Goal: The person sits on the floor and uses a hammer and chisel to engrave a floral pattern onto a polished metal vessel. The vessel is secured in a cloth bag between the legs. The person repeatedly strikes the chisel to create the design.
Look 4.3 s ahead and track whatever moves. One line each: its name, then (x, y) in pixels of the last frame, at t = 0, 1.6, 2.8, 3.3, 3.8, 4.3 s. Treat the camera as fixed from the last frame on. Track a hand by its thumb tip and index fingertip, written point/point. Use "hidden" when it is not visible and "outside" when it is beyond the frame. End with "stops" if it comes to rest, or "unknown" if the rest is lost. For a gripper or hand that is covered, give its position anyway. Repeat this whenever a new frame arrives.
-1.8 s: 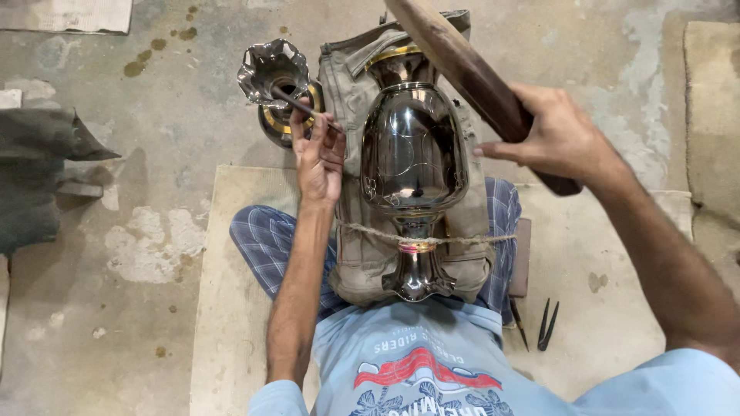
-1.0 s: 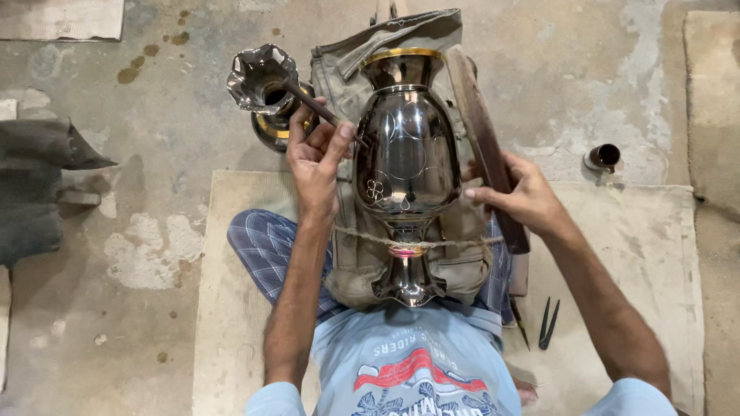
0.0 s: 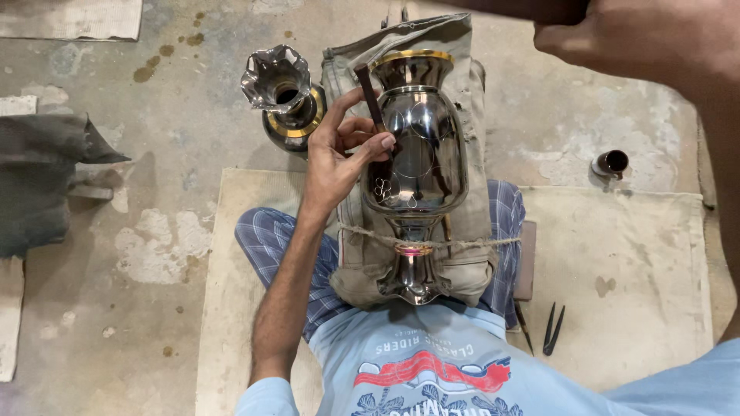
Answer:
dark metal chisel: (373, 107) (369, 114) (371, 120) (371, 120) (373, 123) (369, 128)
wooden mallet stick: (526, 7) (430, 12) (435, 21) (446, 33) (450, 48) (482, 13)
left hand: (389, 135)/(372, 87) (388, 145)/(363, 103) (389, 149)/(368, 109) (391, 152)/(368, 110) (392, 157)/(367, 115) (388, 157)/(362, 116)
right hand: (550, 43)/(573, 20) (481, 46)/(481, 24) (467, 46)/(434, 17) (470, 44)/(439, 21) (478, 51)/(453, 20) (494, 35)/(513, 27)

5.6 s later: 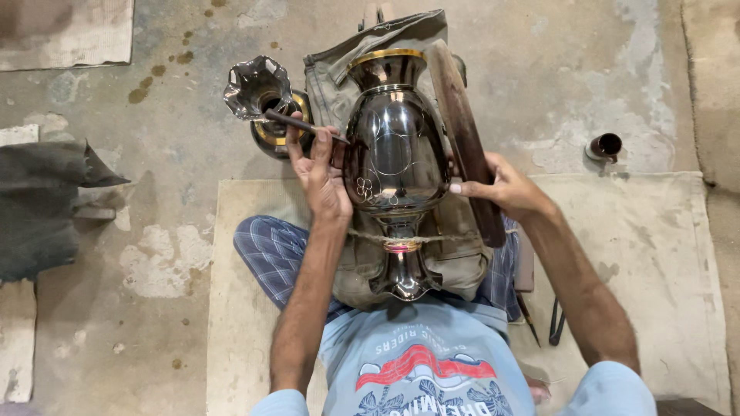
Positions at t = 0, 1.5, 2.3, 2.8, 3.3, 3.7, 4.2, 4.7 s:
dark metal chisel: (308, 127) (445, 156) (416, 133) (383, 134) (413, 136) (448, 153) (465, 166) (462, 193)
wooden mallet stick: (465, 143) (481, 150) (545, 111) (506, 78) (524, 101) (518, 149) (592, 180) (516, 211)
left hand: (322, 127)/(290, 104) (419, 182)/(455, 139) (407, 168)/(414, 121) (400, 165)/(376, 120) (409, 170)/(410, 122) (418, 179)/(448, 131) (429, 185)/(467, 154) (426, 199)/(463, 179)
right hand: (443, 186)/(437, 155) (505, 188)/(512, 142) (565, 133)/(563, 74) (562, 100)/(516, 35) (554, 129)/(529, 58) (540, 192)/(558, 139) (489, 221)/(501, 218) (500, 229)/(516, 234)

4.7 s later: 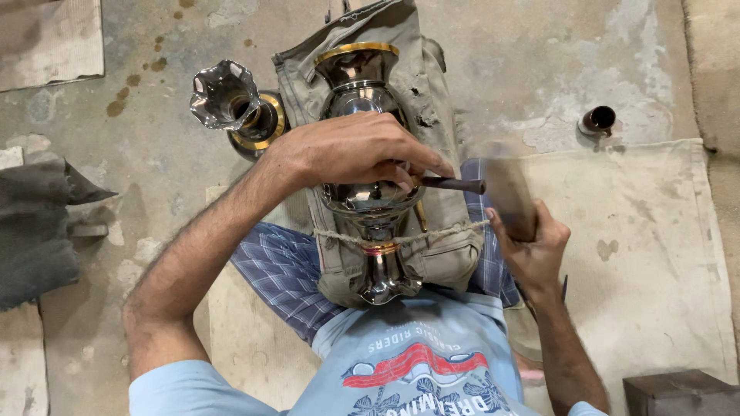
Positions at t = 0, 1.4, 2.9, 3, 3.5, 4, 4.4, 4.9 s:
dark metal chisel: (449, 184) (432, 137) (365, 126) (365, 126) (367, 125) (383, 122) (386, 121) (411, 123)
wooden mallet stick: (510, 194) (497, 117) (471, 75) (470, 88) (452, 32) (511, 20) (516, 28) (534, 53)
left hand: (412, 193)/(449, 169) (404, 168)/(423, 124) (387, 153)/(361, 111) (387, 153)/(359, 112) (388, 155)/(363, 115) (394, 157)/(378, 111) (395, 157)/(380, 111) (402, 162)/(408, 114)
right hand: (495, 214)/(512, 218) (516, 167)/(532, 143) (508, 112)/(478, 48) (510, 113)/(471, 58) (521, 54)/outside (536, 64)/(530, 0) (540, 75)/(496, 6) (536, 116)/(528, 42)

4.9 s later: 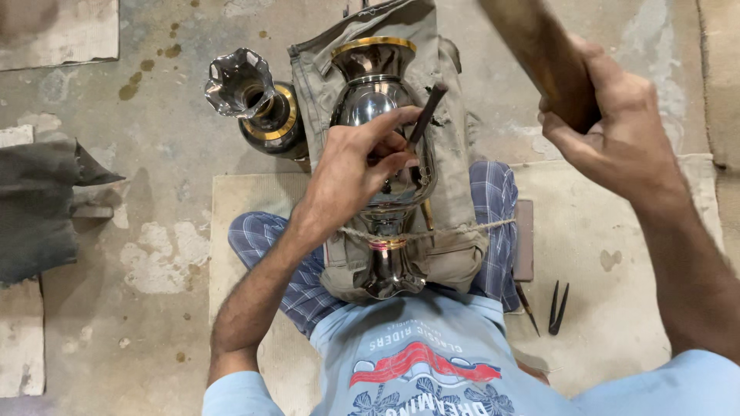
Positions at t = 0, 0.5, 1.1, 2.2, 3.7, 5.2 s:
dark metal chisel: (422, 121) (452, 142) (459, 186) (448, 153) (436, 148) (355, 144)
wooden mallet stick: (549, 58) (606, 103) (564, 224) (494, 184) (546, 122) (450, 40)
left hand: (410, 160)/(419, 112) (421, 171)/(453, 127) (421, 189)/(464, 169) (414, 177)/(448, 136) (411, 174)/(437, 129) (385, 164)/(352, 134)
right hand: (547, 121)/(545, 46) (541, 176)/(561, 132) (532, 211)/(555, 195) (506, 229)/(517, 177) (553, 164)/(585, 120) (486, 54)/(411, 7)

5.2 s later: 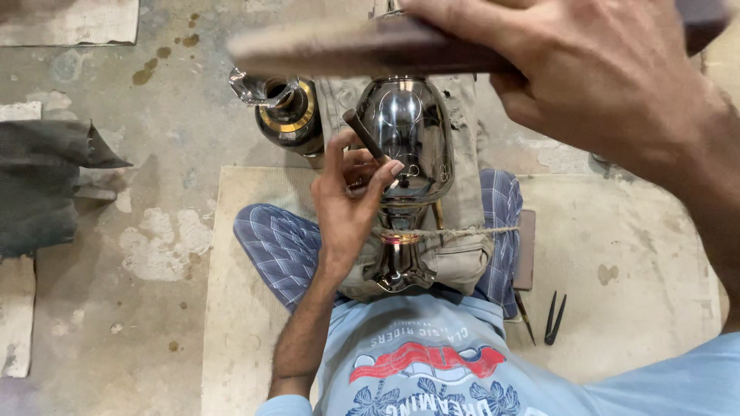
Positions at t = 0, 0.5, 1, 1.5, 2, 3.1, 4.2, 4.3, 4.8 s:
dark metal chisel: (369, 142) (393, 128) (405, 133) (412, 128) (432, 138) (447, 145) (451, 140) (451, 140) (428, 124)
wooden mallet stick: (474, 46) (520, 61) (556, 38) (559, 48) (581, 68) (563, 179) (570, 104) (532, 126) (526, 98)
left hand: (396, 164)/(367, 133) (407, 161)/(388, 119) (414, 164)/(401, 116) (413, 164)/(406, 116) (417, 169)/(431, 124) (414, 170)/(448, 138) (422, 162)/(452, 122) (421, 162)/(450, 122) (410, 155)/(428, 113)
right hand: (507, 63)/(439, 12) (566, 83)/(498, 22) (557, 88)/(535, 3) (572, 113)/(533, 26) (554, 124)/(568, 66) (529, 195)/(545, 179) (563, 169)/(579, 124) (561, 163)/(576, 119) (559, 137)/(561, 78)

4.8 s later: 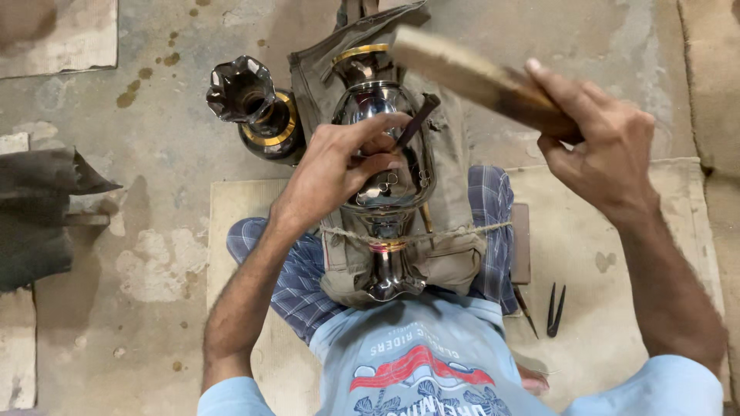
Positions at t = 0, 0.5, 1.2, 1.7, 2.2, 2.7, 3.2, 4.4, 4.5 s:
dark metal chisel: (412, 127) (382, 129) (351, 138) (347, 147) (352, 140) (351, 141) (375, 132) (443, 154) (447, 159)
wooden mallet stick: (509, 92) (503, 60) (401, 30) (389, 43) (464, 54) (423, 51) (455, 54) (486, 137) (604, 123)
left hand: (396, 159)/(410, 116) (388, 160)/(375, 113) (376, 159)/(348, 132) (377, 164)/(345, 142) (380, 157)/(347, 128) (381, 157)/(347, 132) (392, 159)/(367, 120) (413, 176)/(444, 139) (413, 178)/(446, 145)
right hand: (545, 129)/(541, 71) (538, 87)/(505, 26) (470, 52)/(401, 17) (452, 55)/(376, 24) (488, 61)/(440, 25) (469, 60)/(422, 15) (506, 66)/(479, 21) (526, 178)/(524, 129) (529, 172)/(562, 137)

